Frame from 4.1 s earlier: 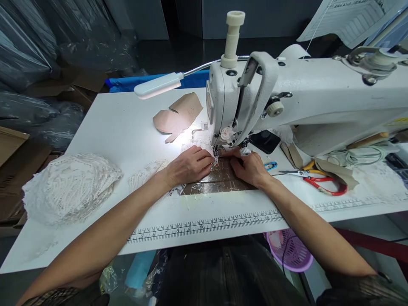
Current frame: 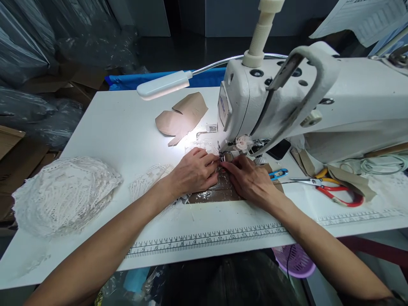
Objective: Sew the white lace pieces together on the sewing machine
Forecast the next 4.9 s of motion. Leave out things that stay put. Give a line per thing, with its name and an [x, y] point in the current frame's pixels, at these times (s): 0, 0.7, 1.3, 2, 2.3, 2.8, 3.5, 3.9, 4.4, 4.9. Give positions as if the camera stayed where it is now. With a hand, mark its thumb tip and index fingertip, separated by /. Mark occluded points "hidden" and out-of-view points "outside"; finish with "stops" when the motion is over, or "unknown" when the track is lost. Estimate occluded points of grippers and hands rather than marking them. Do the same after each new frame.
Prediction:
white lace piece: [204, 155] [203, 156] [203, 151] [198, 175] [200, 179] [200, 182] [201, 194] [207, 201] [213, 201] [210, 200]
blue thread snips: [277, 174] [277, 174] [272, 177] [267, 181] [237, 174] [219, 165] [225, 178] [227, 179] [236, 170] [235, 170]
left hand: [219, 173]/[219, 169] [219, 174]/[219, 161] [220, 167]/[215, 160] [197, 153]/[194, 157] [194, 160]/[191, 164] [192, 167]/[193, 159] [201, 180]/[197, 158] [210, 191]/[205, 154] [214, 193]/[208, 158] [209, 187]/[204, 159]
right hand: [232, 173]/[223, 166] [241, 160]/[240, 168] [258, 162]/[250, 160] [265, 186]/[262, 182] [235, 180]/[234, 172] [221, 169]/[217, 164] [213, 180]/[215, 187] [209, 184]/[212, 190] [213, 179]/[216, 182] [224, 168]/[224, 168]

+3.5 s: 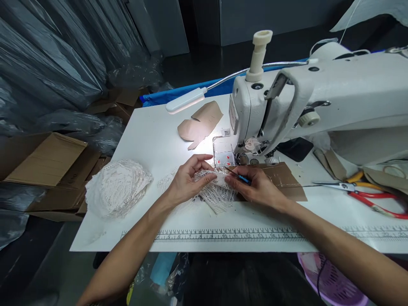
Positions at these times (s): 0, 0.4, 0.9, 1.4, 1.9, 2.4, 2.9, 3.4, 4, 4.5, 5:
white lace piece: [217, 190] [223, 197] [228, 197] [225, 196] [222, 195] [221, 199] [285, 249] [295, 246] [275, 227] [274, 213] [292, 211]
white lace piece: [167, 182] [167, 182] [167, 182] [167, 182] [167, 182] [167, 182] [167, 182] [173, 201] [180, 205] [231, 225] [225, 231]
blue thread snips: [238, 176] [239, 177] [246, 168] [246, 168] [253, 175] [260, 183] [266, 188] stops
left hand: [217, 178]/[213, 158] [225, 189]/[220, 155] [228, 190]/[223, 159] [224, 184]/[220, 159] [222, 185]/[218, 159] [226, 188]/[222, 162] [195, 178]/[195, 170] [169, 178]/[169, 180] [168, 196]/[165, 197] [236, 204]/[241, 193] [241, 216]/[233, 213]
right hand: [228, 178]/[230, 186] [223, 182]/[227, 188] [227, 177]/[231, 180] [238, 168]/[238, 168] [226, 179]/[234, 192] [246, 188]/[247, 182] [287, 229]/[284, 232] [305, 229]/[299, 216] [282, 208]/[277, 199] [286, 197]/[280, 189] [306, 195]/[308, 186]

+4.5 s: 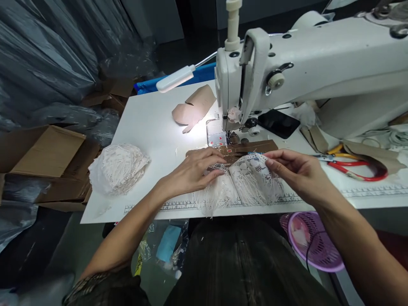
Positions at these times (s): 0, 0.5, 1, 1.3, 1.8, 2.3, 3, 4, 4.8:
white lace piece: [255, 178] [268, 173] [221, 270] [219, 270] [222, 257] [221, 259] [217, 258] [213, 251] [218, 241]
white lace piece: [218, 190] [212, 195] [214, 236] [213, 271] [219, 256] [220, 259] [216, 257] [213, 250] [217, 241]
left hand: [223, 173]/[228, 165] [227, 183]/[220, 182] [219, 268]/[212, 245] [222, 271]/[216, 250] [222, 258]/[218, 246] [218, 259]/[217, 256] [210, 257]/[209, 255] [209, 248]/[199, 228] [208, 239]/[200, 224]
right hand: [265, 162]/[262, 159] [279, 158]/[283, 151] [226, 275]/[219, 263] [225, 264]/[226, 258] [227, 251]/[229, 249] [229, 262]/[229, 260] [223, 254]/[222, 255] [216, 246]/[222, 242] [225, 242]/[224, 227]

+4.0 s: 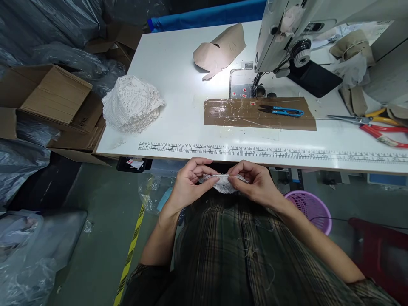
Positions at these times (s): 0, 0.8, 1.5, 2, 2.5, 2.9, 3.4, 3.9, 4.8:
white lace piece: [223, 184] [226, 182] [236, 138] [240, 121] [238, 118] [238, 116] [252, 94] [248, 114] [244, 115]
white lace piece: [222, 185] [224, 184] [220, 145] [225, 132] [226, 133] [227, 131] [237, 117] [235, 113] [230, 114]
left hand: [220, 180]/[212, 165] [217, 179]/[209, 168] [232, 122]/[227, 109] [241, 101]/[238, 91] [236, 93]/[233, 87] [234, 100]/[236, 102] [262, 71]/[267, 61] [240, 141]/[256, 142] [233, 146]/[250, 143]
right hand: [228, 180]/[232, 179] [234, 182]/[233, 173] [253, 129]/[255, 125] [255, 113]/[256, 109] [260, 101]/[255, 104] [261, 99]/[257, 99] [280, 86]/[273, 88] [278, 149]/[267, 139] [275, 148]/[265, 138]

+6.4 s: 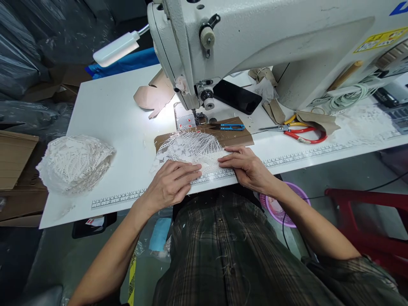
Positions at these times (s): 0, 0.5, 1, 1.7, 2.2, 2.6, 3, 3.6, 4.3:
white lace piece: [193, 150] [187, 153] [184, 202] [176, 156] [178, 156] [174, 158] [173, 161] [148, 161] [54, 162]
white lace piece: [182, 150] [178, 152] [163, 162] [172, 169] [173, 168] [170, 169] [172, 170] [149, 166] [61, 165]
left hand: [188, 182]/[203, 177] [198, 178]/[201, 179] [175, 207]/[177, 200] [162, 147]/[157, 137] [159, 154]/[161, 152] [160, 152]/[163, 155] [153, 146]/[157, 151] [140, 156]/[134, 162] [29, 159]/[27, 156]
right hand: [235, 167]/[218, 169] [219, 186]/[208, 166] [192, 191]/[196, 195] [187, 144]/[191, 148] [196, 136]/[196, 137] [193, 139]/[192, 139] [193, 137]/[187, 135] [193, 141]/[186, 139] [189, 154]/[180, 149]

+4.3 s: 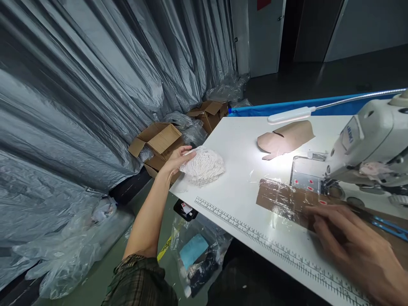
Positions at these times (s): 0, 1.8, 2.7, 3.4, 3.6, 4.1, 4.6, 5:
brown paper pattern piece: [284, 139] [284, 139] [284, 139] [284, 139] [284, 139] [270, 145] [255, 174] [238, 288]
stack of white lace pieces: [203, 167] [213, 182] [213, 180] [216, 180] [212, 179] stops
left hand: [197, 154]/[193, 149] [195, 173]/[201, 163] [181, 174]/[186, 177] [192, 174]/[197, 176] [188, 175]/[185, 170] [195, 175]/[186, 167] [221, 267]/[240, 235] outside/[219, 285]
right hand: [317, 225]/[304, 210] [248, 227]/[249, 225] [246, 170]/[239, 167] [232, 181]/[230, 173] [242, 171]/[238, 164] [255, 161]/[258, 166] [283, 204]/[260, 184] outside

